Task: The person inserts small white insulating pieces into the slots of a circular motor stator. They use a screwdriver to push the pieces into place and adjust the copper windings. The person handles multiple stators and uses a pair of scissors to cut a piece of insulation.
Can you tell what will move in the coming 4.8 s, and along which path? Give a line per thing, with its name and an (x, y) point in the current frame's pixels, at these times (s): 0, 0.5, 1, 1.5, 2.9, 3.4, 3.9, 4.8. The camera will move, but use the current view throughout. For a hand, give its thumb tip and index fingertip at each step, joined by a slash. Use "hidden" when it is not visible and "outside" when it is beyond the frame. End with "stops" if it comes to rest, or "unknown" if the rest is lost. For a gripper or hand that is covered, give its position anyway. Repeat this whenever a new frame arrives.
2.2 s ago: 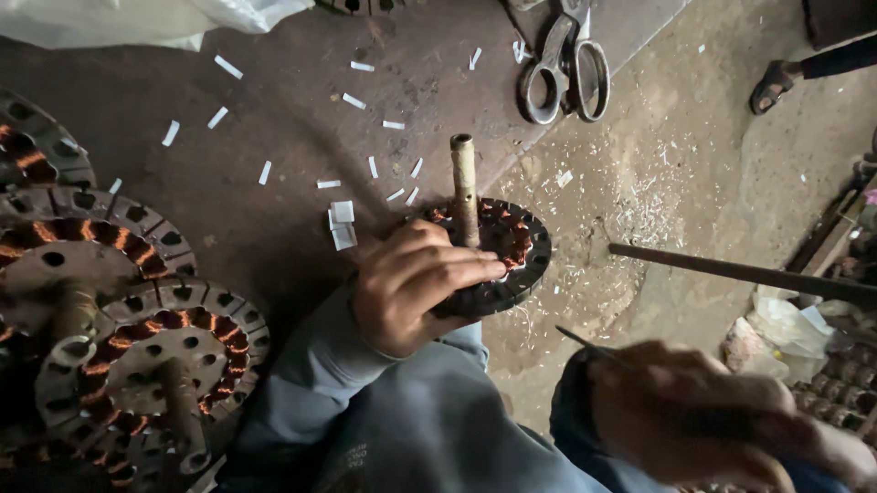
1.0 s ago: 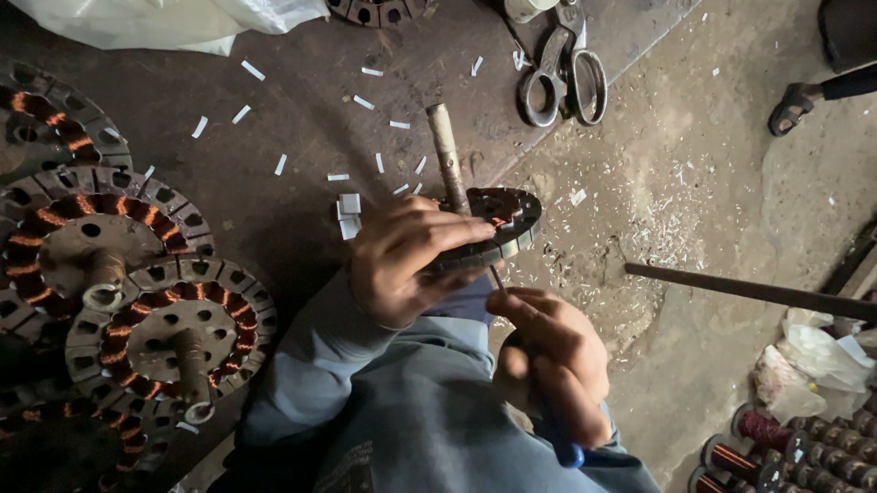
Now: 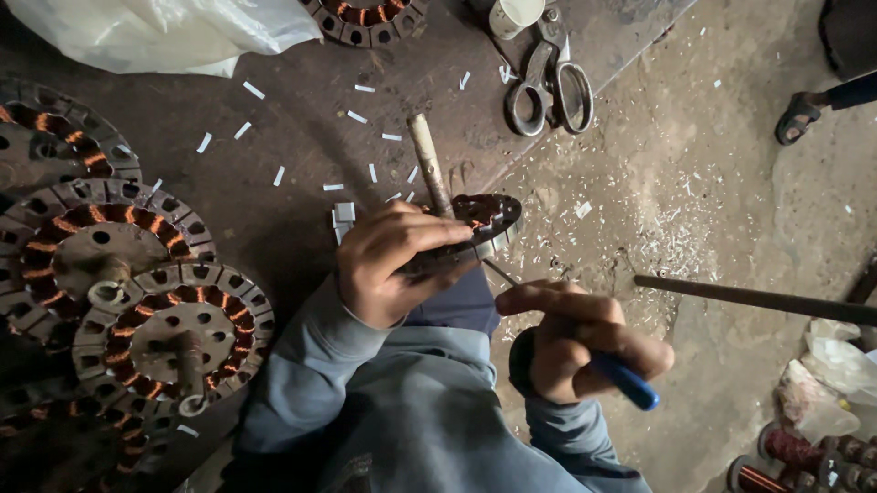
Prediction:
copper-wound motor stator with shaft: (451, 236) (449, 226) (441, 213) (449, 215) (458, 226) (453, 216) (444, 196) (450, 195)
blue-handled screwdriver: (569, 329) (574, 319) (550, 286) (500, 281) (520, 279) (521, 291) (584, 292) (530, 217)
left hand: (469, 265)/(460, 230) (466, 254)/(449, 215) (456, 229)/(439, 194) (461, 232)/(448, 195) (467, 254)/(456, 219) (459, 229)/(443, 196) (443, 212)/(444, 173) (480, 215)/(466, 167)
right hand: (574, 362)/(599, 333) (588, 333)/(586, 317) (562, 324)/(547, 312) (502, 291)/(497, 253) (510, 273)/(490, 238) (513, 294)/(520, 277) (590, 302)/(626, 281) (518, 229)/(554, 201)

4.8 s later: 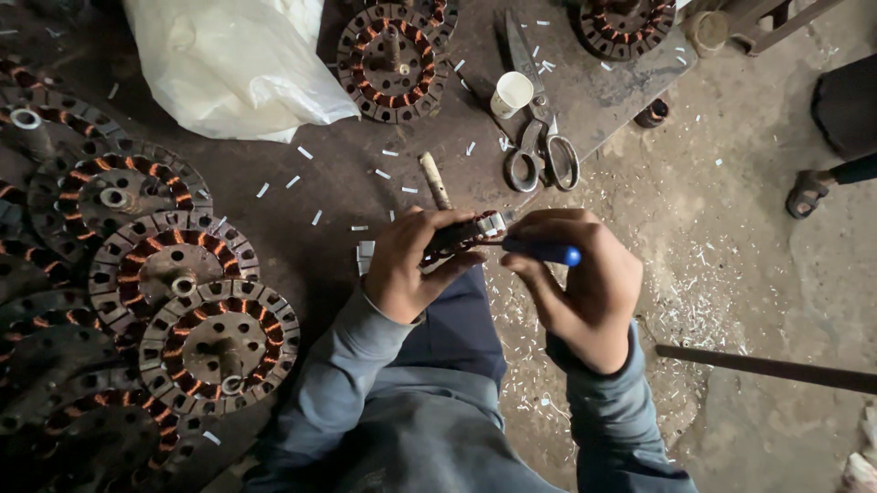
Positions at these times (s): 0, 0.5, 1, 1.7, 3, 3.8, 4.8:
copper-wound motor stator with shaft: (454, 236) (449, 237) (450, 236) (450, 238) (444, 248) (434, 241) (436, 260)
blue-handled screwdriver: (515, 246) (584, 252) (535, 217) hidden (487, 291) (538, 249) (478, 317)
left hand: (480, 254)/(467, 212) (473, 249)/(453, 224) (471, 250)/(453, 222) (457, 253)/(451, 219) (461, 253)/(446, 218) (446, 245)/(432, 220) (445, 272)/(427, 241)
right hand: (506, 257)/(534, 234) (619, 249)/(636, 234) (524, 213)/(544, 206) (436, 305)/(430, 271) (495, 308)/(478, 259) (527, 243)/(523, 217) (478, 325)/(475, 296)

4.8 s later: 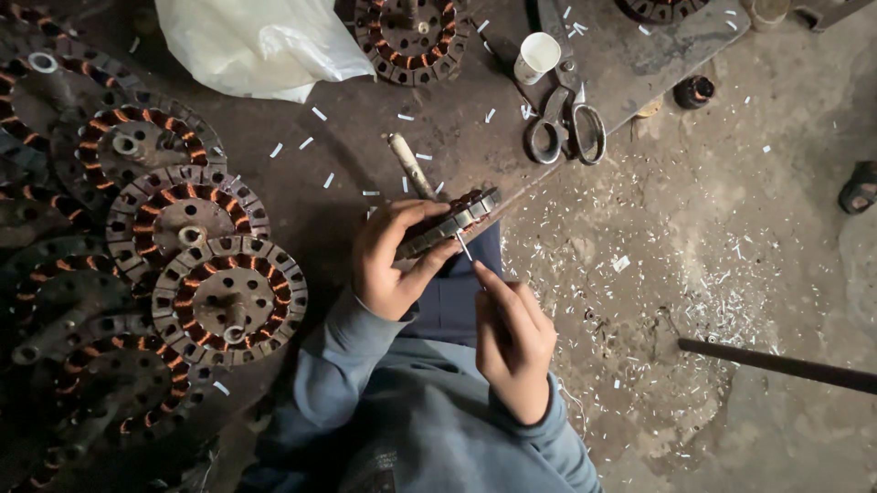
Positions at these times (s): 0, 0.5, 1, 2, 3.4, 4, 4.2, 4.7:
copper-wound motor stator with shaft: (445, 226) (447, 235) (463, 241) (440, 227) (426, 221) (435, 220) (430, 229) (428, 239)
blue-handled screwdriver: (486, 288) (487, 295) hidden hidden (503, 159) stops
left hand: (455, 239)/(436, 206) (463, 251)/(446, 220) (478, 276)/(468, 239) (441, 243)/(422, 212) (426, 228)/(416, 200) (425, 233)/(420, 206) (420, 242)/(414, 213) (415, 252)/(410, 222)
right hand: (487, 296)/(484, 265) (492, 308)/(479, 271) (507, 313)/(495, 271) (503, 283)/(476, 239) (441, 222)/(457, 190) (462, 233)/(470, 196) (457, 244)/(462, 207) (452, 251)/(458, 217)

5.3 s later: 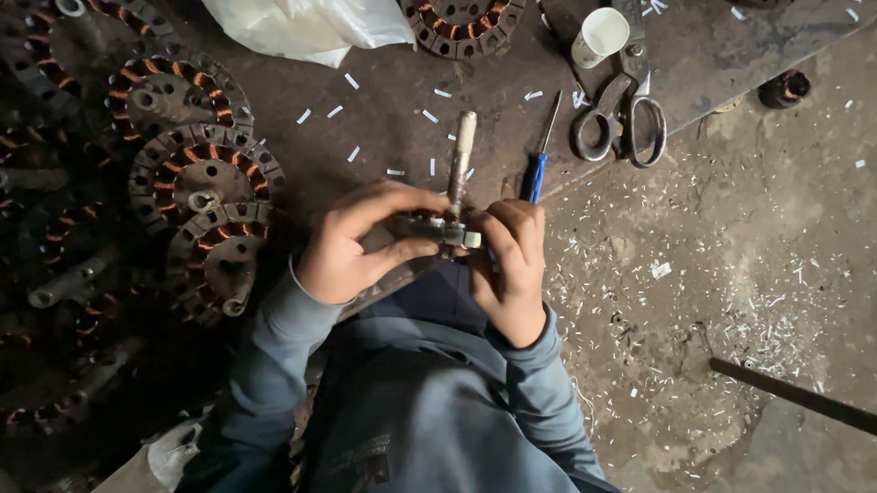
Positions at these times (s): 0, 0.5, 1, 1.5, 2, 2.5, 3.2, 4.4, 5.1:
copper-wound motor stator with shaft: (447, 233) (461, 209) (495, 173) (500, 190) (489, 198) (489, 201) (491, 203) (489, 216) (482, 250)
small white insulation piece: hidden hidden hidden hidden (529, 245) (534, 211) (516, 216) hidden hidden
left hand: (432, 249)/(434, 204) (453, 224)/(460, 187) (495, 181)/(513, 123) (504, 217)/(505, 162) (493, 217)/(491, 174) (495, 217)/(497, 183) (494, 220)/(499, 184) (497, 238)/(494, 194) (494, 287)/(490, 247)
right hand: (470, 246)/(481, 214) (487, 218)/(509, 179) (376, 280)/(403, 243) (428, 304)/(410, 274) (532, 259)/(536, 242) (546, 222)/(559, 215) (538, 226)/(534, 220) (528, 243)/(533, 221) (477, 287)/(512, 231)

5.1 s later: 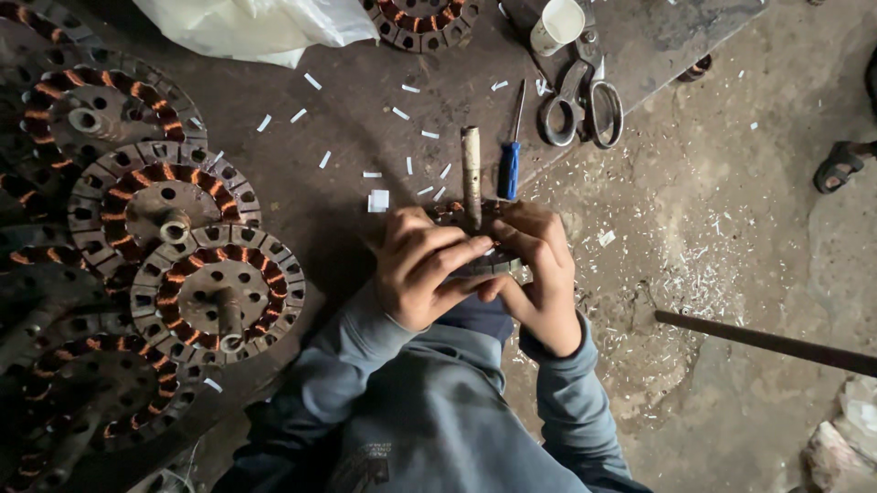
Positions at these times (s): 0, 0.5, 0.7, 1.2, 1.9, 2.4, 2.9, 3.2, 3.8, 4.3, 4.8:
copper-wound motor stator with shaft: (473, 242) (473, 237) (473, 240) (477, 245) (464, 224) (461, 203) (470, 214) (465, 219) (469, 224) stops
blue-handled screwdriver: (514, 141) (514, 141) (514, 141) (514, 141) (514, 141) (514, 141) (514, 141) (553, 164) (581, 289) (579, 269) (568, 257)
left hand: (488, 278)/(484, 239) (486, 265)/(479, 224) (479, 269)/(480, 231) (484, 280)/(486, 243) (465, 261)/(478, 233) (451, 223)/(462, 187) (479, 255)/(467, 214) (467, 263)/(467, 219) (461, 272)/(468, 228) (473, 281)/(473, 231) (472, 280)/(476, 233)
right hand: (470, 280)/(500, 220) (465, 271)/(498, 209) (465, 281)/(498, 216) (471, 298)/(503, 229) (478, 274)/(498, 188) (465, 216)/(483, 179) (512, 191)/(526, 172) (571, 191)/(581, 188) (608, 354)/(670, 348) (609, 331)/(665, 319) (598, 304)/(640, 315)

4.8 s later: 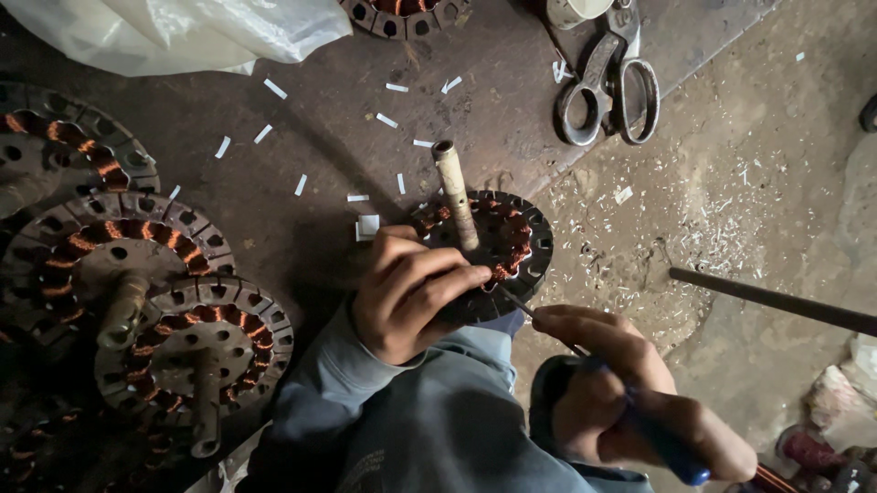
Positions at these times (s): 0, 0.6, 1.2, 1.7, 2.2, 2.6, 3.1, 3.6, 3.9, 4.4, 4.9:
copper-wound motor stator with shaft: (474, 257) (474, 257) (472, 249) (467, 211) (475, 209) (474, 194) (468, 193) (467, 186) (471, 189) (464, 193) (450, 159)
blue-handled screwdriver: (598, 367) (589, 369) (690, 449) (673, 395) (646, 335) (602, 274) (559, 234) (649, 282) (630, 212) (465, 304) (523, 57)
left hand: (479, 322)/(482, 266) (472, 324)/(473, 260) (478, 285)/(474, 246) (471, 233)/(448, 196) (494, 221)/(487, 188) (484, 204)/(489, 167) (486, 217)/(482, 162) (484, 199)/(472, 164) (478, 202)/(471, 166) (479, 201)/(466, 159) (451, 156)/(411, 126)
right hand: (627, 384)/(676, 393) (590, 362)/(652, 379) (713, 415)/(742, 400) (667, 370)/(698, 354) (655, 313)/(672, 291) (591, 252)/(614, 230) (548, 219)/(566, 198) (662, 254)/(681, 228) (647, 187)/(655, 162) (486, 267)/(484, 264) (526, 88)/(544, 48)

